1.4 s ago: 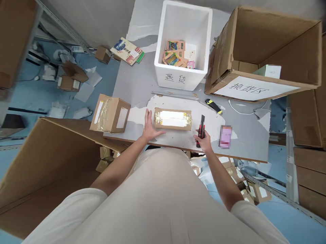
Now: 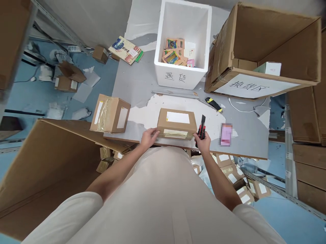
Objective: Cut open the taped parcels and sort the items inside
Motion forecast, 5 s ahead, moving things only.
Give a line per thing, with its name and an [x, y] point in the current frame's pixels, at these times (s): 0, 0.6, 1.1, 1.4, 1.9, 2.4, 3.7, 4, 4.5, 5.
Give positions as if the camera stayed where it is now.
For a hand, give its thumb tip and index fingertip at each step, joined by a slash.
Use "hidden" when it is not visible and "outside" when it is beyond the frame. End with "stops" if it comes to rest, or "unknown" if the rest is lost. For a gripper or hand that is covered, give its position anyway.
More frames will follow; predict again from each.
red and black utility knife: [201, 130] [192, 119] [178, 125] [201, 130] [210, 136] [205, 131] [192, 131] [189, 142] [201, 123] [201, 132]
left hand: [159, 131]/[159, 129] [168, 133]/[172, 132] [168, 134]/[172, 132] [168, 134]/[172, 132] [174, 136]/[173, 122] [175, 135]/[173, 115] [172, 135]/[168, 120] [180, 115]/[179, 98] [168, 124]/[155, 115] [175, 133]/[170, 115]
right hand: [193, 133]/[197, 135] [191, 125]/[190, 117] [182, 127]/[168, 124] [207, 132]/[191, 127] [210, 139]/[210, 130] [206, 136]/[205, 126] [190, 132]/[189, 130] [189, 142]/[188, 138] [200, 122]/[199, 122] [201, 134]/[202, 125]

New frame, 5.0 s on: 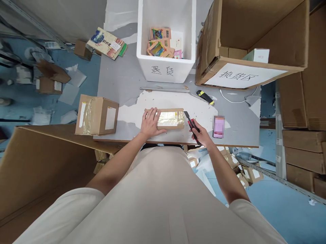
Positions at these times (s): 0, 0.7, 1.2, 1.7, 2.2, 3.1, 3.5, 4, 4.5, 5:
red and black utility knife: [193, 127] [196, 125] [194, 129] [200, 127] [192, 137] stops
left hand: [167, 130]/[160, 112] [167, 129]/[160, 110] [168, 129]/[160, 110] [165, 126]/[160, 114] [159, 132]/[162, 125] [155, 132]/[162, 129] [154, 134]/[154, 114] [152, 125]/[154, 112] [156, 126]/[156, 123] [158, 133]/[153, 123]
right hand: [192, 129]/[193, 119] [194, 128]/[191, 117] [193, 133]/[189, 123] [199, 134]/[201, 124] [180, 118]/[182, 104] [181, 107]/[182, 108] [173, 129]/[173, 120] [178, 138]/[175, 135] [182, 135]/[176, 131] [185, 131]/[182, 130]

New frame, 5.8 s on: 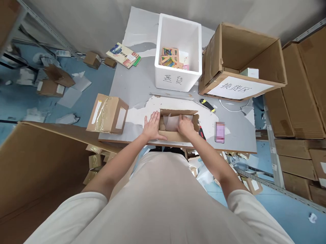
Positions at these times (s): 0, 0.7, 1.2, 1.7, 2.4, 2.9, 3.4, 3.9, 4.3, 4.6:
long taped cardboard parcel: [177, 126] [177, 123] [177, 125] [166, 116] stops
pink picture booklet: hidden [173, 123] [179, 120] [186, 121] [169, 116] [172, 116] [183, 112] [189, 113] [185, 117] [192, 127]
white foam wrapping sleeve: [173, 123] [171, 124] [178, 120] [182, 115] [167, 115] [170, 116] [144, 110] [136, 119] stops
left hand: [167, 138]/[159, 113] [167, 136]/[158, 113] [168, 135]/[159, 111] [173, 128]/[178, 121] [157, 118]/[162, 114] [161, 119]/[165, 115] [134, 110]/[136, 111] [163, 126]/[162, 117] [166, 129]/[168, 126] [175, 133]/[178, 131]
right hand: [177, 127]/[180, 117] [176, 129]/[181, 118] [184, 120]/[184, 116] [199, 116]/[196, 109] [181, 109]/[181, 106] [188, 105]/[179, 103] [199, 105]/[197, 101] [208, 104]/[203, 100] [207, 106]/[199, 99] [196, 112]/[193, 101]

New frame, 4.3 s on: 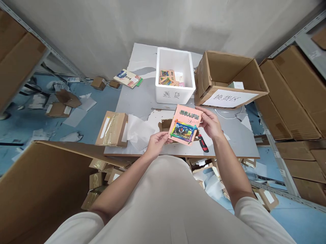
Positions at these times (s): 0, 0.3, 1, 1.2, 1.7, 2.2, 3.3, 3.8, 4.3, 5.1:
long taped cardboard parcel: [167, 128] [167, 128] [167, 128] [167, 128] [167, 128] [167, 128] [167, 128] [177, 123] [204, 131] [237, 219]
pink picture booklet: [185, 125] [192, 133] [183, 125] [186, 131] [181, 123] [181, 125] [172, 79] stops
white foam wrapping sleeve: [140, 131] [140, 131] [140, 131] [140, 131] [140, 131] [140, 131] [148, 120] [161, 120] [180, 121] hidden
left hand: [170, 135]/[171, 134] [178, 139]/[180, 137] [171, 136]/[172, 131] [175, 138]/[178, 136] [171, 133]/[173, 132] [172, 130]/[175, 131] [151, 121]/[153, 123] unknown
right hand: [202, 114]/[195, 108] [194, 119]/[190, 111] [197, 111]/[194, 108] [195, 114]/[192, 105] [191, 108]/[188, 106] [191, 109]/[187, 107] [206, 129]/[202, 127] [185, 128]/[187, 121] [207, 148]/[220, 143] [236, 235]/[232, 235]

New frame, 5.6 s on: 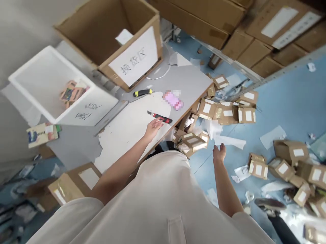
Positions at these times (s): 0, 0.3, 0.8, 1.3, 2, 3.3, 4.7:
taped cardboard parcel with white labels: [76, 184] [76, 184] [79, 188] [84, 186] [132, 135] [136, 137] [135, 136]
left hand: [163, 123]/[160, 118] [121, 147]/[119, 144] [80, 208]/[81, 214] [87, 201]/[83, 201] [117, 152]/[111, 147] [126, 161]/[122, 153] [122, 158]/[123, 153]
right hand: [214, 144]/[220, 140] [182, 118]/[184, 113] [96, 159]/[95, 151] [74, 177]/[72, 172] [139, 137]/[142, 132] [148, 133]/[146, 129] [144, 135]/[142, 130]

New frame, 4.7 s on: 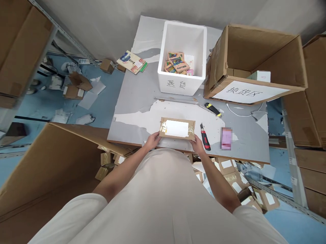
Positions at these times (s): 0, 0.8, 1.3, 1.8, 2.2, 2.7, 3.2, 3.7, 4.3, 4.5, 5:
taped cardboard parcel with white labels: [177, 129] [178, 129] [179, 128] [180, 130] [180, 130] [180, 130] [180, 130] [180, 129] [181, 124] [180, 120] [180, 120]
red and black utility knife: [205, 138] [205, 138] [205, 138] [204, 134] [200, 126] [183, 127] [209, 136] [213, 140] [207, 133] [204, 128] [206, 139]
left hand: [162, 137]/[163, 132] [160, 130]/[162, 127] [164, 135]/[164, 133] [168, 134]/[164, 126] [173, 141]/[177, 135] [173, 139]/[177, 135] [172, 138]/[176, 136] [178, 142]/[179, 128] [176, 134]/[177, 114] [175, 129]/[176, 110] [176, 129]/[176, 110]
right hand: [189, 140]/[189, 134] [196, 133]/[192, 131] [194, 137]/[191, 136] [199, 138]/[204, 133] [202, 134]/[200, 122] [184, 132]/[174, 127] [214, 139]/[199, 134] [214, 145]/[212, 136] [206, 137]/[204, 127] [203, 131]/[201, 122] [207, 142]/[206, 132]

